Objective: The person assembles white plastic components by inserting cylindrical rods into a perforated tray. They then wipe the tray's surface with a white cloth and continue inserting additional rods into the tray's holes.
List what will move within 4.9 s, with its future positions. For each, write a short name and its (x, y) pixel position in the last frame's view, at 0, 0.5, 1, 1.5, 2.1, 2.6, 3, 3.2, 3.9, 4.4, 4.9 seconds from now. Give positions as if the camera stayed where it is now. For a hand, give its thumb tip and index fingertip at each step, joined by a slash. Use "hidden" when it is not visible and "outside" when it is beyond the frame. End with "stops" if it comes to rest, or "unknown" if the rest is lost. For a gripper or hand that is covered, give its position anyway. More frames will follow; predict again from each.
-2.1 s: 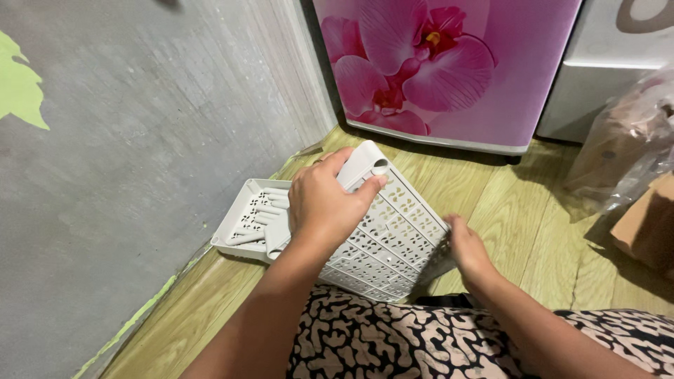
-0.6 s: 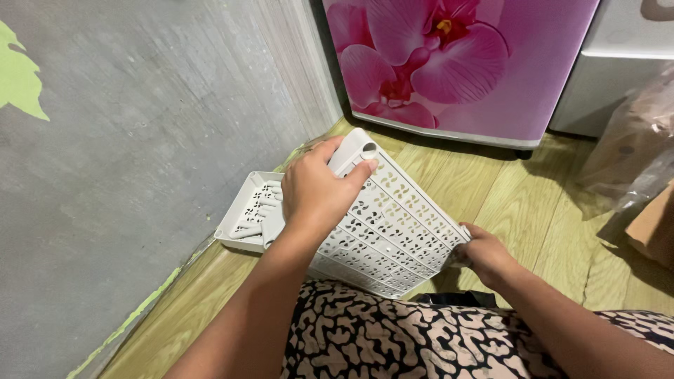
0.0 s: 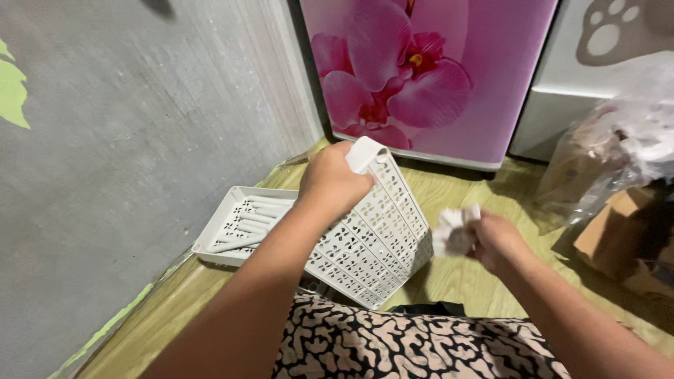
white perforated plastic tray: (363, 232) (392, 236) (386, 244) (383, 235) (384, 234) (383, 244) (381, 236) (381, 242) (382, 238) (382, 238) (379, 246)
small white cloth: (455, 231) (429, 144) (341, 191) (416, 146) (410, 140) (330, 190) (413, 145) (352, 178) (400, 150) (380, 159) (339, 185)
left hand: (373, 177)/(365, 155) (397, 211)/(372, 162) (356, 220)/(341, 190) (364, 222)/(344, 186) (368, 225)/(337, 177) (355, 220)/(342, 178) (366, 224)/(340, 183) (358, 221)/(334, 181) (368, 221)/(340, 183) (366, 224)/(342, 187) (354, 220)/(337, 187)
right hand: (468, 225)/(458, 215) (425, 176)/(416, 149) (371, 220)/(344, 192) (429, 177)/(400, 150) (442, 165)/(405, 142) (387, 227)/(326, 200) (446, 180)/(399, 144) (405, 214)/(348, 186) (399, 200)/(383, 157) (382, 191)/(368, 171) (369, 225)/(329, 197)

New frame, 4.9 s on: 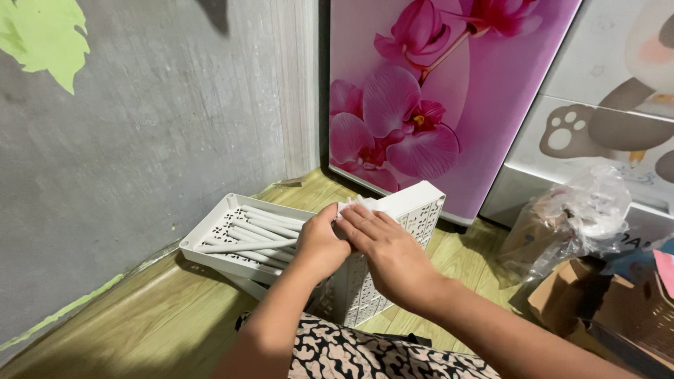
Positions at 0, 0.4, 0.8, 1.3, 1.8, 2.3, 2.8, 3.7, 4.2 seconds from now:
white perforated plastic tray: (374, 268) (385, 259) (383, 250) (408, 253) (407, 279) (373, 267) (367, 269) (352, 259) (355, 265)
small white cloth: (355, 206) (422, 183) (430, 234) (430, 213) (427, 217) (427, 205) (382, 184) (402, 216) (384, 186)
left hand: (356, 241)/(344, 209) (371, 248)/(354, 213) (380, 235)/(355, 214) (430, 271)/(391, 205) (395, 233)/(409, 172) (379, 225)/(381, 208) (372, 212)/(368, 191) (366, 219)/(349, 187) (371, 220)/(362, 198)
right hand: (374, 246)/(344, 215) (452, 208)/(410, 182) (447, 224)/(436, 215) (413, 234)/(431, 209) (433, 234)/(415, 211) (422, 214)/(423, 197) (383, 221)/(384, 182) (396, 242)/(399, 221) (380, 224)/(377, 193)

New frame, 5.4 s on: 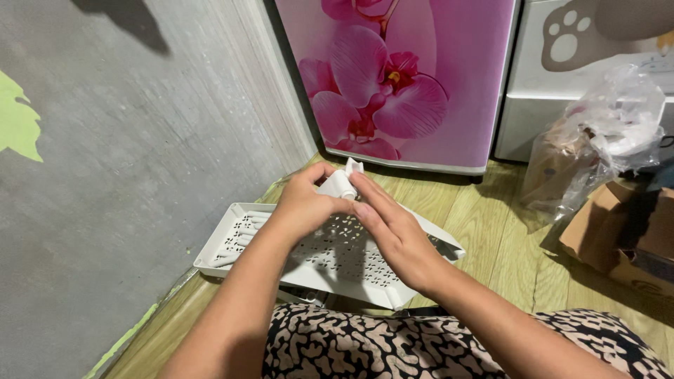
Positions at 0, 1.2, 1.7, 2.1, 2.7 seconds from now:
white perforated plastic tray: (353, 251) (353, 244) (343, 249) (348, 250) (395, 211)
small white cloth: (354, 167) (436, 219) (339, 170) (435, 220) hidden
left hand: (353, 205)/(342, 184) (349, 210)/(335, 188) (345, 204)/(331, 182) (334, 217)/(321, 194) (337, 225)/(317, 189)
right hand: (361, 209)/(356, 176) (430, 226)/(434, 220) (351, 213)/(338, 176) (442, 250)/(432, 221) (489, 154)/(491, 141)

